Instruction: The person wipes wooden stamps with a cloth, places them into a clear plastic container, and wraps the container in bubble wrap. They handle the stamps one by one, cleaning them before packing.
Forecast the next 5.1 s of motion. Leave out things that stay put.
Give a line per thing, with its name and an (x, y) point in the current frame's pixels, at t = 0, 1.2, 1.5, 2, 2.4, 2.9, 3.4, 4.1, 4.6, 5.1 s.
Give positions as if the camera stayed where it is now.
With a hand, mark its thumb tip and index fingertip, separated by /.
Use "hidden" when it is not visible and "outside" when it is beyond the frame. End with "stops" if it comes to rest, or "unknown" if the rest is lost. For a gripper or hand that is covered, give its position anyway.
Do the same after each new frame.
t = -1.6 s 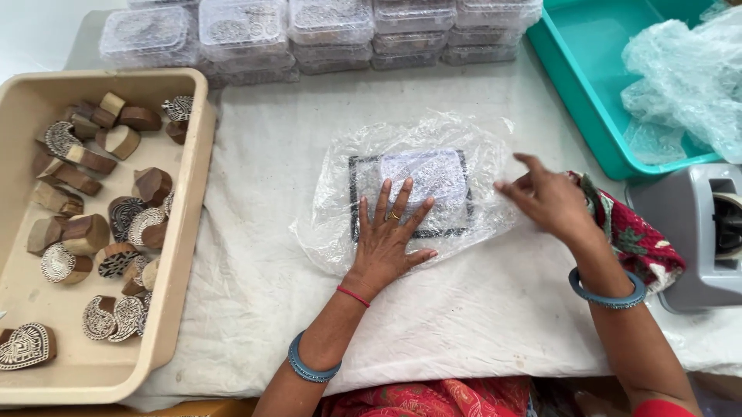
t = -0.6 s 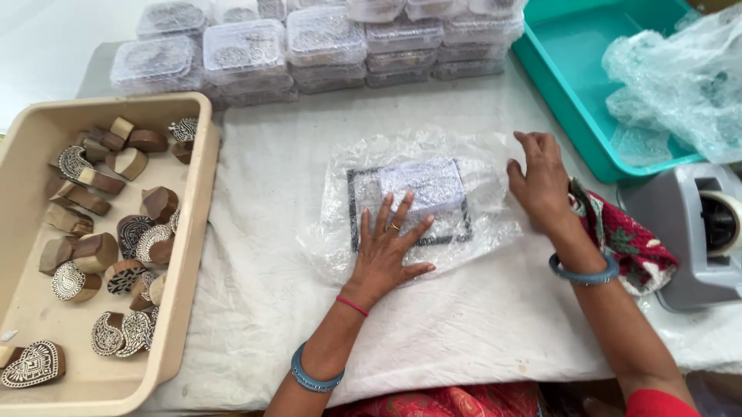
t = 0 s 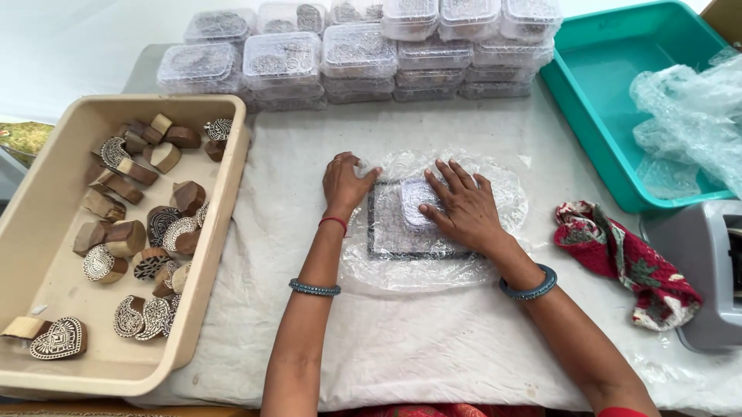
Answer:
left hand: (377, 167)/(353, 158) (445, 216)/(440, 182) (443, 217)/(439, 183) (376, 185)/(366, 157) (342, 198)/(329, 170) (341, 192)/(335, 190) (340, 190)/(339, 195) (434, 228)/(424, 177) (399, 239)/(382, 170) (430, 206)/(421, 169)
right hand: (420, 209)/(428, 172) (486, 170)/(502, 154) (526, 155)/(541, 142) (437, 213)/(440, 171) (430, 234)/(440, 176) (487, 193)/(490, 186) (473, 184)/(473, 159) (422, 237)/(431, 177) (443, 250)/(461, 175) (449, 245)/(466, 174)

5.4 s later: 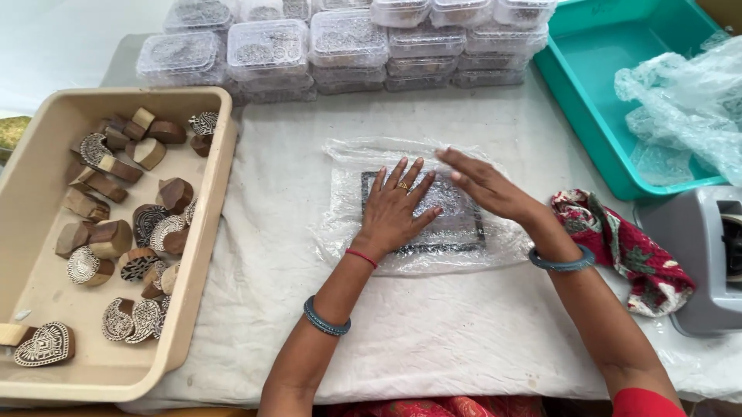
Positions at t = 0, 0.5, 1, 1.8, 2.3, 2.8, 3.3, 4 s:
clear bubble wrap sheet: (427, 206) (424, 200) (423, 196) (429, 199) (436, 216) (428, 190) (435, 187) (432, 175)
left hand: (442, 211)/(435, 172) (444, 211)/(437, 178) (444, 207)/(436, 172) (417, 235)/(400, 160) (412, 195)/(395, 157) (355, 164)/(354, 164) (359, 226)/(342, 191) (317, 204)/(326, 186)
right hand: (453, 179)/(444, 152) (426, 148)/(415, 146) (413, 125)/(404, 115) (456, 232)/(464, 167) (470, 205)/(475, 182) (494, 159)/(489, 175) (532, 207)/(543, 172) (472, 214)/(474, 204)

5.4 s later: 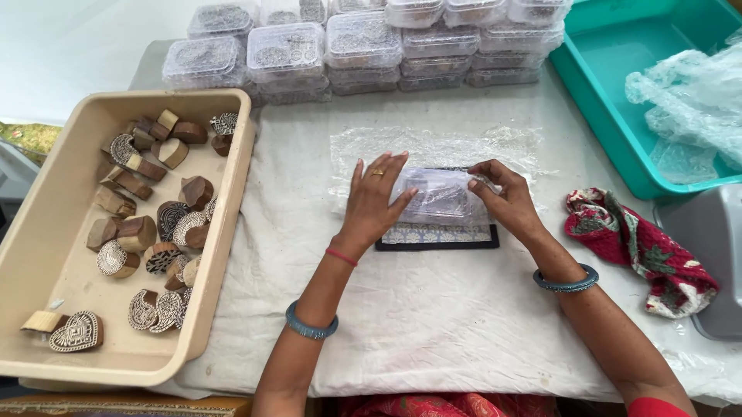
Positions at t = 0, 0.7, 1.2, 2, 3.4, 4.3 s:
left hand: (414, 188)/(403, 156) (403, 166)/(407, 153) (419, 196)/(416, 176) (418, 188)/(408, 178) (437, 224)/(435, 190) (437, 222)/(436, 190)
right hand: (470, 183)/(471, 174) (472, 182)/(475, 160) (454, 199)/(457, 182) (461, 186)/(471, 192) (449, 226)/(445, 191) (444, 141)/(444, 138)

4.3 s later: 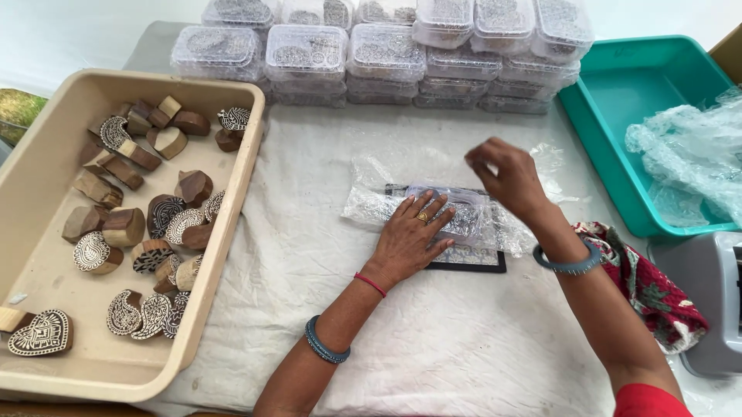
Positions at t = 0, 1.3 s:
left hand: (454, 242)/(453, 210) (444, 236)/(435, 215)
right hand: (470, 163)/(469, 161) (450, 216)/(452, 200)

